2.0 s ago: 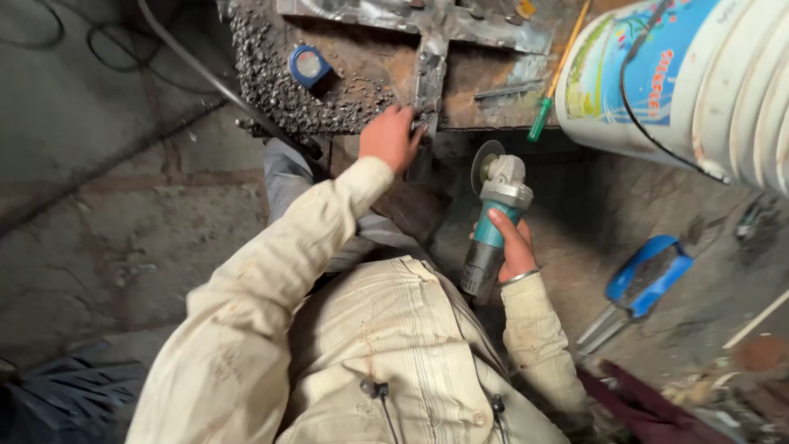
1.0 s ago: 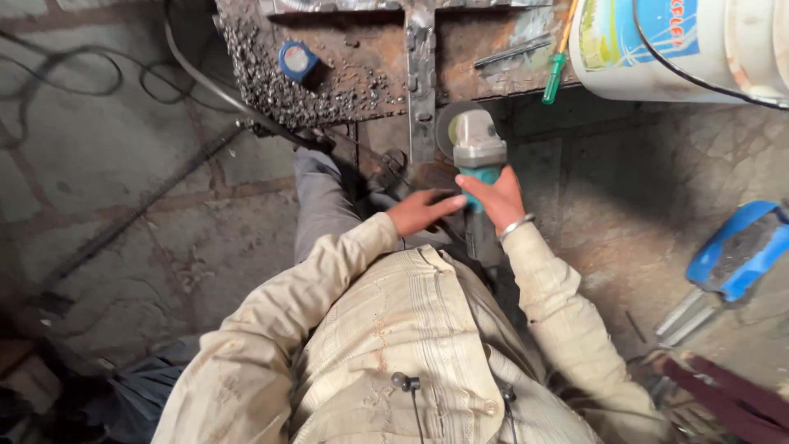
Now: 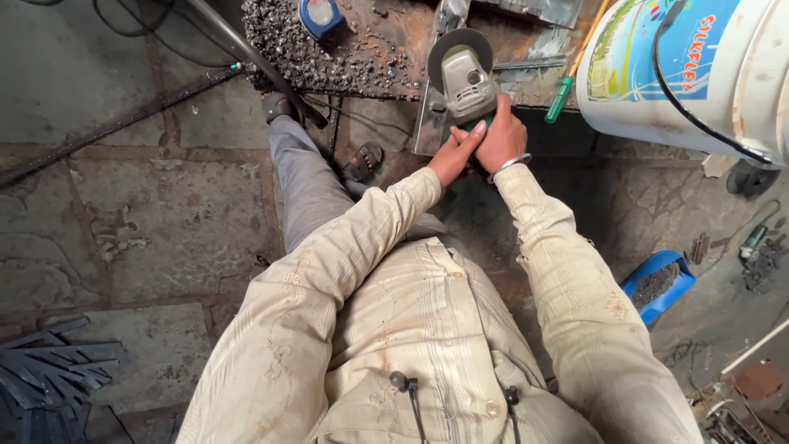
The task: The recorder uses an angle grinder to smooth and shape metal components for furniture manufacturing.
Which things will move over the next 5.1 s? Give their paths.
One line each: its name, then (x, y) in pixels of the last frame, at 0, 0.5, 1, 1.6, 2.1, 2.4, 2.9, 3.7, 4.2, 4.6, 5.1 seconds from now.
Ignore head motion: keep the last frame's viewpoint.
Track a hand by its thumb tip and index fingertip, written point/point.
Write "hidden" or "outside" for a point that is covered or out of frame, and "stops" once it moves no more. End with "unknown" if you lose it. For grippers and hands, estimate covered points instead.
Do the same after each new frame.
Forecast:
teal and grey angle grinder: (473, 116) (472, 115) (472, 114) (473, 115) (480, 114) (509, 137) (493, 118) (494, 115) (507, 132) (534, 162) (516, 152)
left hand: (480, 126)/(481, 139) (480, 124)/(480, 144) (479, 125)/(480, 142) (480, 125)/(480, 141) (485, 126)/(482, 136) (513, 151)/(514, 147) (495, 125)/(496, 141) (493, 122)/(505, 140) (508, 145)/(501, 141) (493, 250)/(500, 170) (467, 235)/(475, 175)
right hand: (454, 125)/(496, 97) (452, 126)/(493, 97) (453, 127)/(493, 97) (453, 127)/(493, 97) (459, 124)/(502, 95) (483, 149)/(525, 132) (469, 133)/(520, 108) (469, 132)/(521, 113) (483, 137)/(517, 127) (546, 151)/(527, 152) (523, 140)/(509, 140)

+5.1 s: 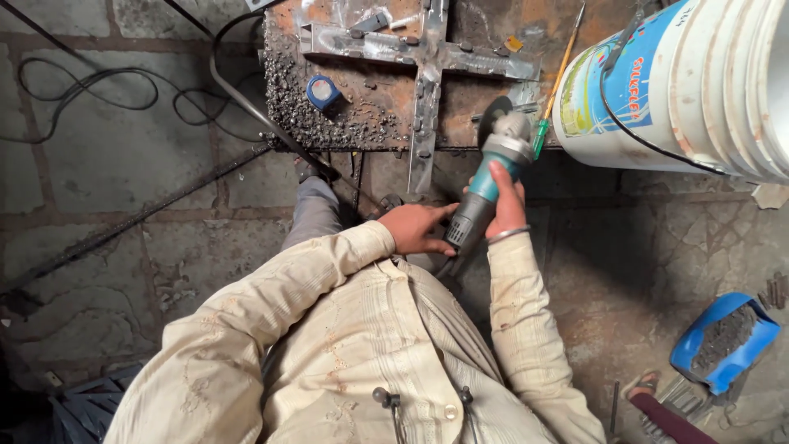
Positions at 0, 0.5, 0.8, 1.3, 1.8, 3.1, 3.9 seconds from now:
teal and grey angle grinder: (492, 178) (496, 127) (495, 125) (493, 121) (501, 126) (487, 121) (487, 124)
left hand: (450, 257)/(457, 201) (448, 224)/(438, 192) (396, 216)/(386, 191) (425, 220)/(415, 196) (458, 225)/(452, 184) (431, 217)/(443, 199) (397, 239)/(406, 207)
right hand: (495, 166)/(487, 169) (475, 125)/(515, 116) (475, 126)/(511, 119) (472, 120)/(502, 117) (502, 110)/(500, 111) (466, 120)/(499, 113) (465, 130)/(508, 116)

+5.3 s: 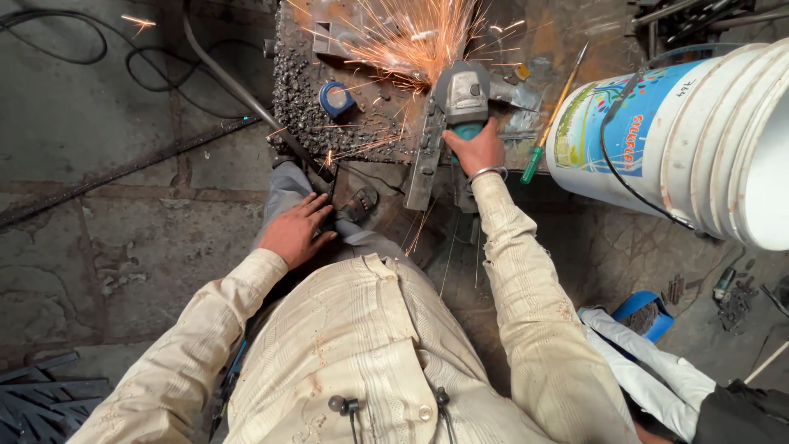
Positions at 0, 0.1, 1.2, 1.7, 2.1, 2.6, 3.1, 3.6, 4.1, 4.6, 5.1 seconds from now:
teal and grey angle grinder: (466, 128) (467, 131) (495, 119) (483, 120) (495, 113) (503, 103) (500, 96) (509, 94) (507, 90) (507, 86) (499, 93)
right hand: (444, 134)/(487, 120) (445, 137)/(486, 123) (472, 123)/(513, 111) (462, 122)/(502, 114) (473, 113)/(513, 108) (484, 101)/(517, 99) (479, 94)/(513, 93) (488, 91)/(530, 89) (485, 87)/(523, 84) (485, 86)/(520, 85) (478, 96)/(521, 83)

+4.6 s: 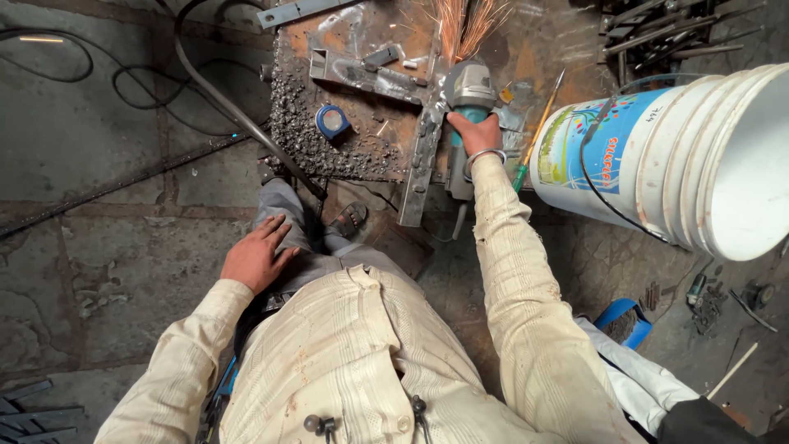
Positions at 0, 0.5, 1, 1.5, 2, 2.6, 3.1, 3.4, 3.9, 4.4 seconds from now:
teal and grey angle grinder: (471, 117) (463, 123) (463, 110) (460, 110) (456, 114) (456, 112) (466, 119) (476, 165) (480, 188) (470, 131)
left hand: (296, 251)/(287, 222) (296, 248)/(285, 219) (294, 249)/(285, 220) (296, 247)/(286, 218) (297, 245)/(287, 216) (296, 242)/(285, 214) (299, 240)/(288, 211) (390, 240)/(386, 204) (428, 252)/(428, 220) (328, 244)/(314, 221)
right hand: (450, 116)/(483, 117) (444, 126)/(484, 115) (444, 111)/(477, 109) (440, 112)/(475, 103) (433, 117)/(472, 108) (435, 117)/(476, 110) (448, 114)/(474, 113) (483, 152)/(476, 150) (493, 179)/(467, 181) (451, 128)/(482, 121)

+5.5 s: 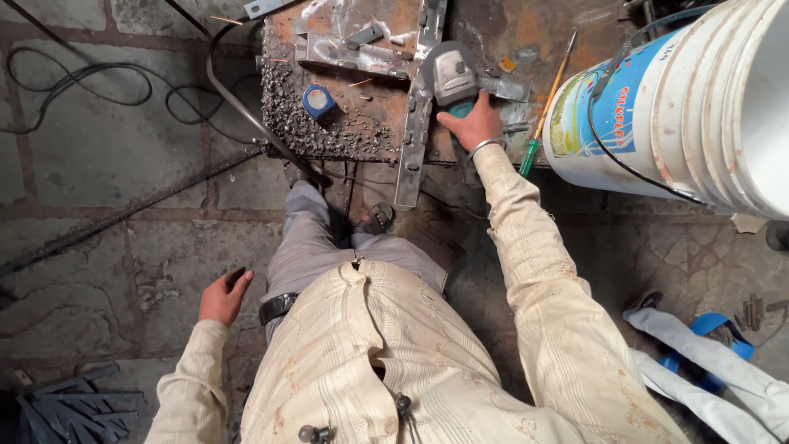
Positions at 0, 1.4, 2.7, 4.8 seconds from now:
teal and grey angle grinder: (460, 110) (468, 154) outside outside
left hand: (251, 274)/(241, 270) (298, 225)/(295, 213) outside outside
right hand: (440, 117)/(482, 88) (472, 143)/(468, 142) (394, 237)/(416, 230) (190, 204)/(217, 217)

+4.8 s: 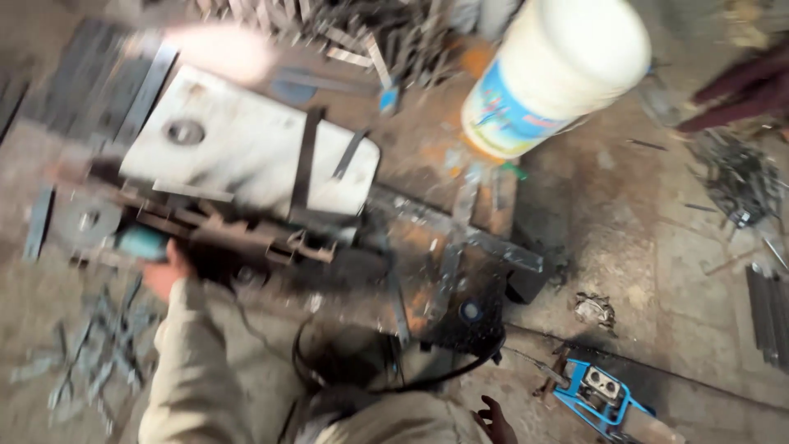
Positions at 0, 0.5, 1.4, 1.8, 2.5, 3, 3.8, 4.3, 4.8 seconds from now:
teal and grey angle grinder: (142, 243) (153, 273) (153, 273) (153, 273) (153, 273) (153, 273) (153, 273) hidden hidden
left hand: (173, 237)/(137, 256) (226, 345)/(183, 360) (448, 358)/(423, 339) (438, 367)/(413, 344) (448, 348)/(422, 335) (498, 338)/(473, 322) (472, 343)/(445, 335) (492, 347)/(463, 339) (490, 354)/(460, 347)
right hand: (474, 412)/(483, 393) (497, 365)/(504, 338) (494, 316)/(497, 286) (449, 320)/(458, 296) (484, 308)/(486, 282) (557, 283)/(563, 258) (541, 252)/(546, 226) (518, 303)/(516, 275) (489, 307)/(480, 287)

